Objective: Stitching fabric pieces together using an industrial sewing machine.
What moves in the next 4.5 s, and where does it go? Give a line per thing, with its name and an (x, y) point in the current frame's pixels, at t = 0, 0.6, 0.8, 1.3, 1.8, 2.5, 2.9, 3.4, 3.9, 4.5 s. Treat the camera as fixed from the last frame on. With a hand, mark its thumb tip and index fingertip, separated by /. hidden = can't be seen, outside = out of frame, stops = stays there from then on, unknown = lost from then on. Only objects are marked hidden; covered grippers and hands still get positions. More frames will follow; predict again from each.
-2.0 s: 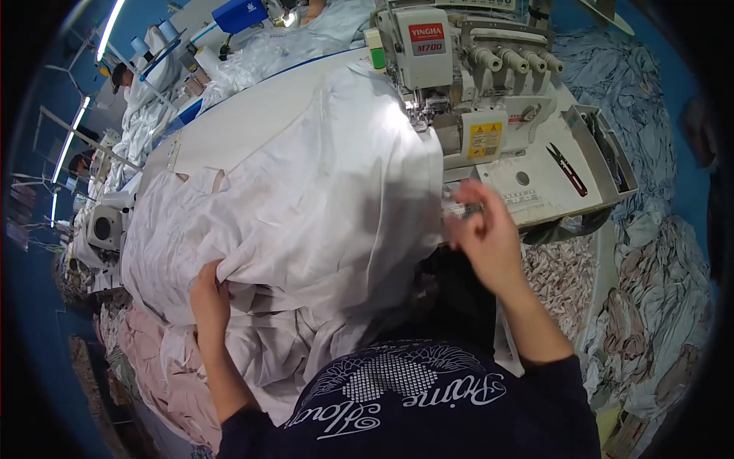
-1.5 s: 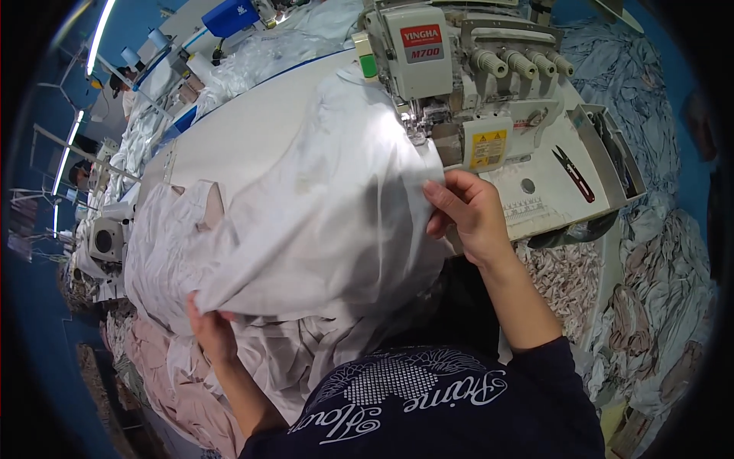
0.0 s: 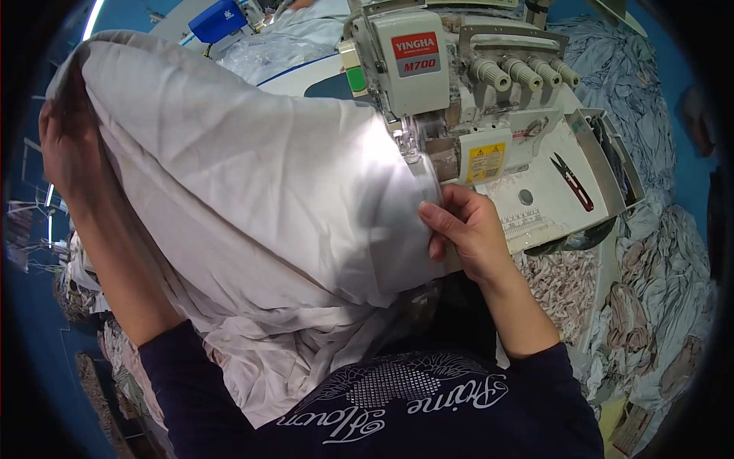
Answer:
large white and pink fabric piece: (258, 201) (300, 196) (292, 225) (287, 202) (283, 190) (334, 188) (294, 212) (271, 216) (259, 221) (233, 243)
long thin fabric offcut strip: hidden hidden hidden hidden hidden hidden (399, 220) (408, 216) (454, 279) (481, 280)
left hand: (57, 105)/(65, 86) (224, 174)/(214, 140) (252, 246)/(249, 238) (162, 100)/(159, 80) (149, 20)/(146, 11) (264, 89)/(254, 84) (370, 282)/(358, 264) (343, 246)/(342, 233) (350, 256)/(348, 239) (336, 288)/(315, 230)
right hand: (424, 209)/(431, 217) (431, 206)/(437, 217) (426, 209)/(431, 218) (426, 208)/(433, 213) (423, 208)/(431, 215) (418, 214)/(423, 223) (386, 288)/(387, 277) (409, 244)/(405, 238) (467, 369)/(476, 358) (502, 352)/(504, 358)

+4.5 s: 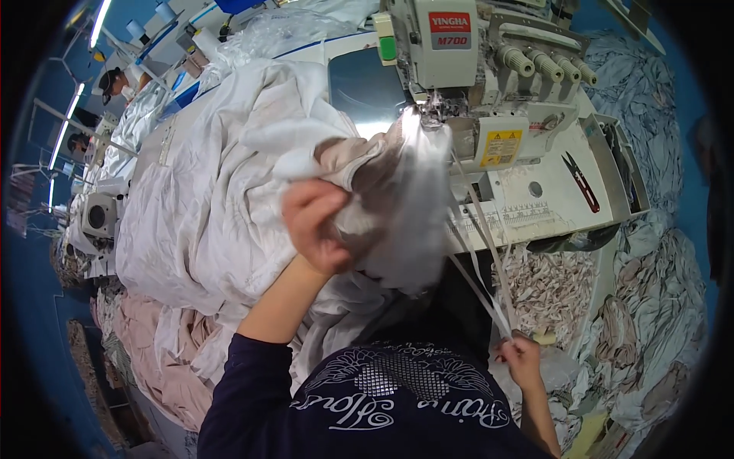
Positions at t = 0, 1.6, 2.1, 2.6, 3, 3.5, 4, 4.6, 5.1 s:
large white and pink fabric piece: (247, 195) (242, 193) (260, 181) (256, 183) (257, 186) (265, 187) (272, 183) (254, 186) (241, 184)
long thin fabric offcut strip: (484, 270) (576, 283) (576, 258) (542, 224) (497, 202) (493, 245) (503, 258) (496, 250) (458, 217)
left hand: (347, 251)/(331, 191) (401, 214)/(428, 188) (412, 211)/(413, 195) (381, 202)/(402, 169) (389, 204)/(408, 173) (391, 206)/(393, 205) (388, 212)/(402, 206) (402, 285)/(407, 273) (384, 197)/(415, 162)
right hand: (497, 344)/(498, 351) (644, 377)/(644, 366) (687, 336)/(682, 325) (650, 260)/(654, 258) (424, 243)/(440, 225) (468, 273)/(498, 300) (498, 270)/(515, 301) (504, 265)/(521, 260) (588, 197)/(599, 185)

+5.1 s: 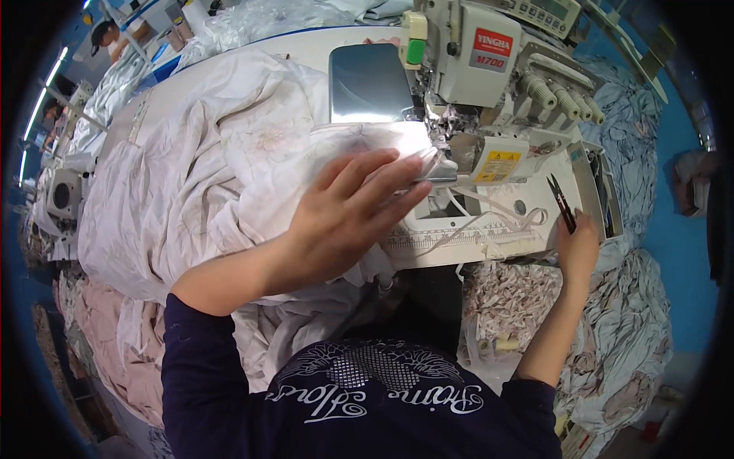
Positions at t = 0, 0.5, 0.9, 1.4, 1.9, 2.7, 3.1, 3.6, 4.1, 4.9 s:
large white and pink fabric piece: (224, 178) (207, 189) (201, 197) (182, 196) (203, 183) (195, 196) (195, 190) (194, 195) (226, 195) (184, 228)
red and black thread snips: (562, 204) (560, 196) (567, 200) (590, 238) (555, 209) (529, 191) (447, 148) (479, 152) (552, 202) (551, 215)
long thin fabric offcut strip: (476, 225) (476, 225) (476, 225) (476, 225) (476, 225) (476, 225) (476, 225) (476, 225) (476, 225) (469, 289)
left hand: (380, 205)/(421, 174) (352, 165)/(385, 150) (343, 152)/(381, 143) (309, 162)/(338, 145) (330, 188)/(356, 171) (345, 205)/(371, 174) (353, 208)/(377, 192) (339, 202)/(352, 168) (309, 175)/(325, 154) (280, 184)/(266, 193)
right hand: (567, 218)/(578, 207) (567, 217)/(572, 207) (570, 218)/(573, 212) (592, 236)/(578, 224) (559, 226)/(562, 218) (535, 205)/(536, 177) (464, 157)/(457, 126) (475, 167)/(479, 146) (549, 201)/(563, 197) (542, 274)/(527, 293)

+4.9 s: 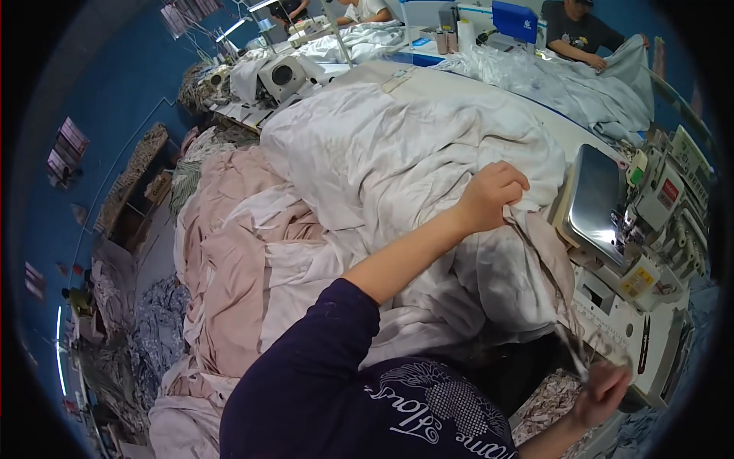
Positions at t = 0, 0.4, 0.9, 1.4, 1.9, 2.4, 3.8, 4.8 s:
large white and pink fabric piece: (424, 178) (415, 191) (414, 193) (438, 227) (471, 254) (445, 247) (415, 210) (430, 226)
long thin fabric offcut strip: (577, 356) (539, 372) (556, 378) (537, 378) (532, 394) (549, 365) (496, 406) (527, 394)
left hand: (511, 205)/(505, 202) (494, 206)/(491, 209) (455, 229)/(447, 233) (496, 251)/(499, 216) (510, 231)/(522, 233) (455, 153)/(478, 143) (395, 104)/(392, 88) (353, 69)/(359, 58)
right hand: (623, 371)/(606, 382) (523, 370)/(519, 380) (540, 379)/(539, 390) (502, 394)/(509, 395) (504, 407)/(507, 410) (474, 334)/(491, 316) (532, 427)/(525, 444) (488, 365)/(490, 361)

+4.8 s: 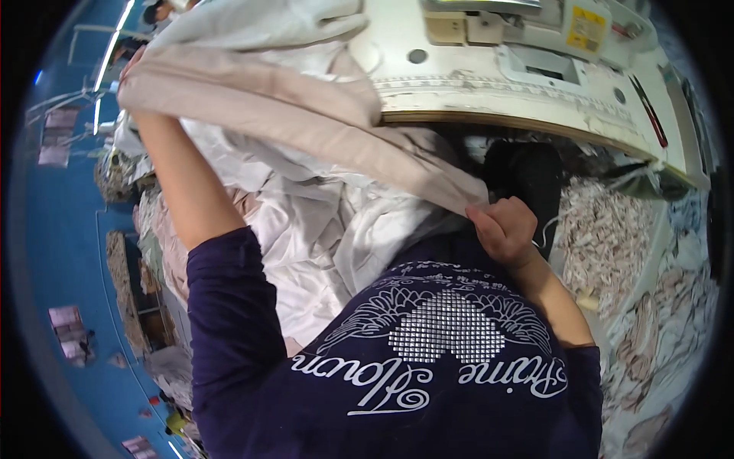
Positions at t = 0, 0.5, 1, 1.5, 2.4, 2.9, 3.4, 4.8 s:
large white and pink fabric piece: (292, 115) (315, 132) (276, 93) (276, 57) (373, 52) (392, 39) (392, 33) (389, 29)
long thin fabric offcut strip: (548, 227) (566, 227) hidden hidden hidden hidden hidden hidden
left hand: (159, 57)/(160, 45) (140, 73)/(141, 63) unknown
right hand: (475, 216)/(473, 210) (511, 223)/(514, 224) (497, 203)/(500, 185) (418, 70)/(420, 73) (516, 52)/(513, 57) (541, 40)/(538, 52) (538, 42)/(533, 46) (532, 35)/(532, 42)

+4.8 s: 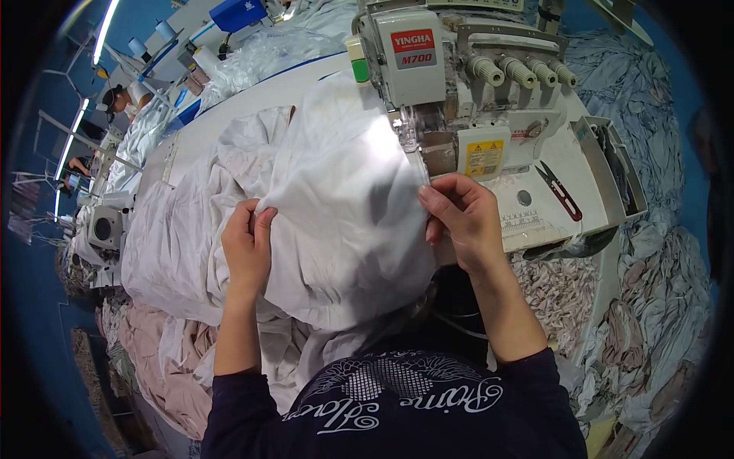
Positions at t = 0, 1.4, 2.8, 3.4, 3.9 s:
large white and pink fabric piece: (298, 212) (309, 200) (291, 179) (307, 190) (275, 217)
left hand: (269, 207)/(264, 207) (247, 72)/(237, 75) (166, 20)/(158, 29) (280, 97)/(284, 78) (171, 182)/(168, 180)
right hand: (423, 191)/(425, 193) (421, 194)/(423, 193) (421, 196)/(426, 199) (546, 186)/(558, 168) (563, 190)/(568, 186)

